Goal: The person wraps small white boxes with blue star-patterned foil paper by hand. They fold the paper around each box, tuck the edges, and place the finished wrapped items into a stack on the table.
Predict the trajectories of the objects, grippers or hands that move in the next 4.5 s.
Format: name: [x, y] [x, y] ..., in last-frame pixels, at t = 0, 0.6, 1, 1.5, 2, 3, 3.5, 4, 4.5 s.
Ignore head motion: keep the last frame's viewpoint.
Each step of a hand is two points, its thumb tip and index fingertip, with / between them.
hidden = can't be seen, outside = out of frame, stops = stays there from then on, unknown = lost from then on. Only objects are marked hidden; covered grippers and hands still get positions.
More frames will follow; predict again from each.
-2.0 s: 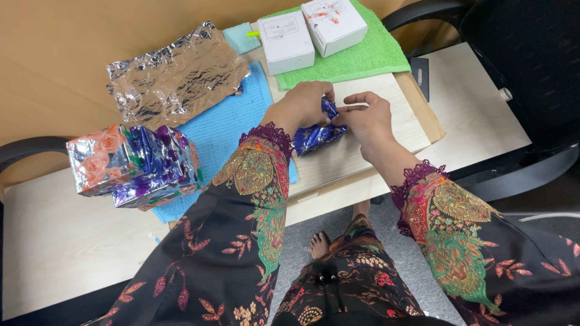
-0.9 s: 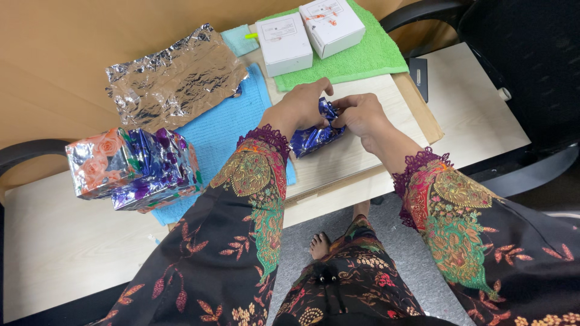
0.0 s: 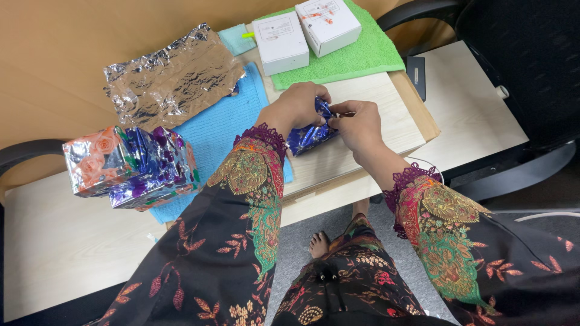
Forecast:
left hand: [320, 127]/[325, 103] [291, 145]/[272, 117] [292, 137]/[268, 126] [278, 127]/[277, 127] [275, 128]/[278, 132] [273, 127]/[265, 116] [276, 127]/[274, 114] [275, 127]/[274, 121] [315, 111]/[307, 87]

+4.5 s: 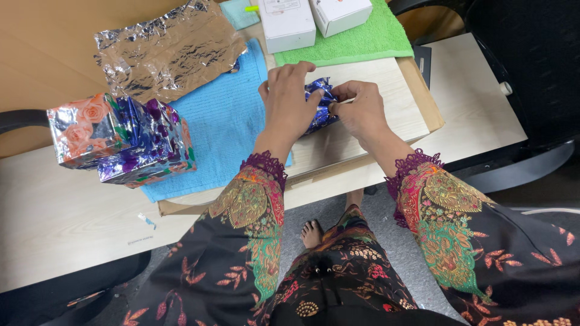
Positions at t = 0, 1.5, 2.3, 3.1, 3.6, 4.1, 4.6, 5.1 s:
box wrapped in blue star-patterned foil: [316, 106] [314, 127] [318, 130] [319, 129] [323, 132] [324, 127] [323, 121] [322, 120]
left hand: [321, 96]/[313, 69] [324, 115]/[313, 98] [325, 119]/[324, 104] [326, 115]/[326, 102] [328, 117]/[328, 103] [329, 115]/[328, 103] [328, 111]/[327, 96] [327, 110]/[327, 95]
right hand: [331, 109]/[330, 97] [329, 107]/[322, 100] [333, 109]/[342, 87] [334, 109]/[333, 102] [339, 110]/[338, 104] [343, 36]/[345, 33] outside outside

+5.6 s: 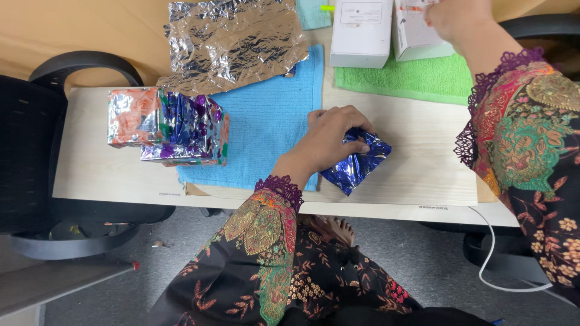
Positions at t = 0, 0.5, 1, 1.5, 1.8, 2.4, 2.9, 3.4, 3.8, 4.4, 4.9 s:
white OnePlus box with orange markings: [421, 32] [422, 29] [434, 40] [431, 49] [442, 37] [448, 36] [431, 41] [460, 48] [451, 39] [437, 49] [432, 52]
right hand: [424, 20]/[437, 12] [447, 0]/[449, 5] [414, 44]/[427, 6] [409, 34]/[398, 24] [407, 37]/[407, 30] [412, 33]/[412, 25] [418, 52]/[416, 1] [435, 66]/[417, 18] [449, 66]/[467, 1] [449, 35]/[460, 3] [445, 11]/[446, 12]

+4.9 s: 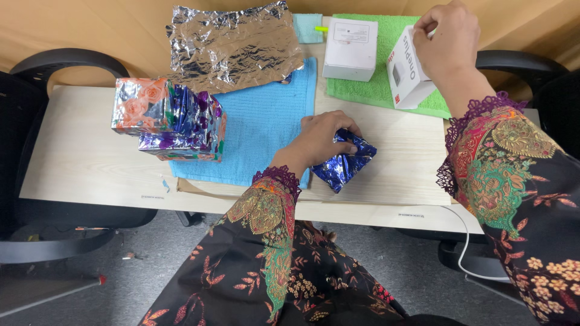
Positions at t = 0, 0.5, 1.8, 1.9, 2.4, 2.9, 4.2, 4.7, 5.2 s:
white OnePlus box with orange markings: [411, 68] [410, 69] [393, 69] stops
strip of clear tape with orange print: hidden hidden [428, 22] [429, 25] [429, 63] [393, 132] [392, 136] [386, 137] [384, 138]
right hand: [420, 35]/[421, 36] [441, 25]/[445, 21] [449, 12]/[454, 17] [450, 17]/[453, 21] [442, 62]/[437, 68] [416, 118]/[406, 124] [413, 124]/[400, 130] [402, 122]/[390, 127] [406, 120]/[393, 129]

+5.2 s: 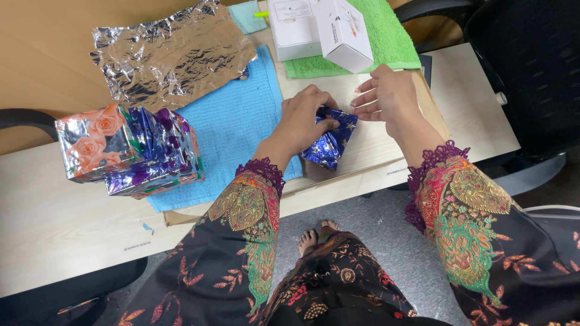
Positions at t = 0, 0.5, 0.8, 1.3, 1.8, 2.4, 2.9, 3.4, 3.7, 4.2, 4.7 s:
strip of clear tape with orange print: [356, 101] [362, 98] [358, 91] [345, 92] [331, 91] hidden hidden hidden hidden hidden hidden
left hand: [336, 127]/[334, 113] [337, 127]/[334, 112] [336, 128]/[333, 113] [335, 126]/[334, 112] [335, 127]/[326, 81] [331, 128]/[326, 65] [327, 127]/[328, 67] [323, 123]/[325, 90] [319, 126]/[314, 105] [316, 122]/[310, 109] [318, 116]/[308, 111]
right hand: [372, 78]/[362, 91] [363, 89]/[373, 83] [358, 88]/[366, 78] [343, 94]/[352, 86] [331, 99]/[345, 95] [347, 95]/[338, 95] [332, 113]/[336, 96] [329, 117]/[331, 93] [329, 118]/[331, 92] [330, 117]/[332, 90] [331, 114]/[334, 89]

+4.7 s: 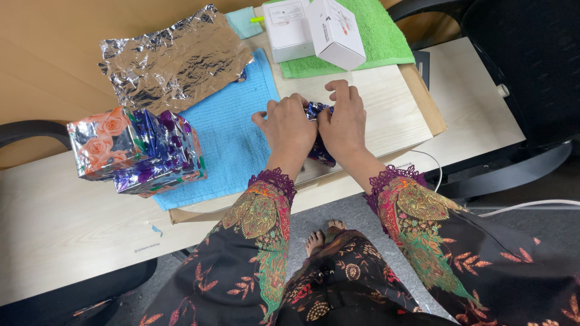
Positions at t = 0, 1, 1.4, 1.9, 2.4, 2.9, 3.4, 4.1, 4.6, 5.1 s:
box wrapped in blue star-patterned foil: [319, 134] [318, 136] [321, 133] [325, 129] [326, 145] [324, 100] [325, 104] stops
left hand: [315, 114]/[305, 109] [314, 119]/[306, 113] [328, 120]/[301, 117] [328, 117]/[304, 119] [313, 99]/[314, 96] [320, 118]/[301, 111] [319, 120]/[312, 94] [323, 119]/[313, 102] [323, 112]/[315, 98] [322, 109]/[316, 96]
right hand: [328, 112]/[330, 87] [327, 113]/[327, 89] [336, 102]/[341, 84] [344, 118]/[344, 108] [331, 119]/[336, 103] [353, 101]/[348, 93] [335, 114]/[341, 89] [332, 117]/[333, 91] [334, 111]/[336, 93] [338, 104]/[338, 88]

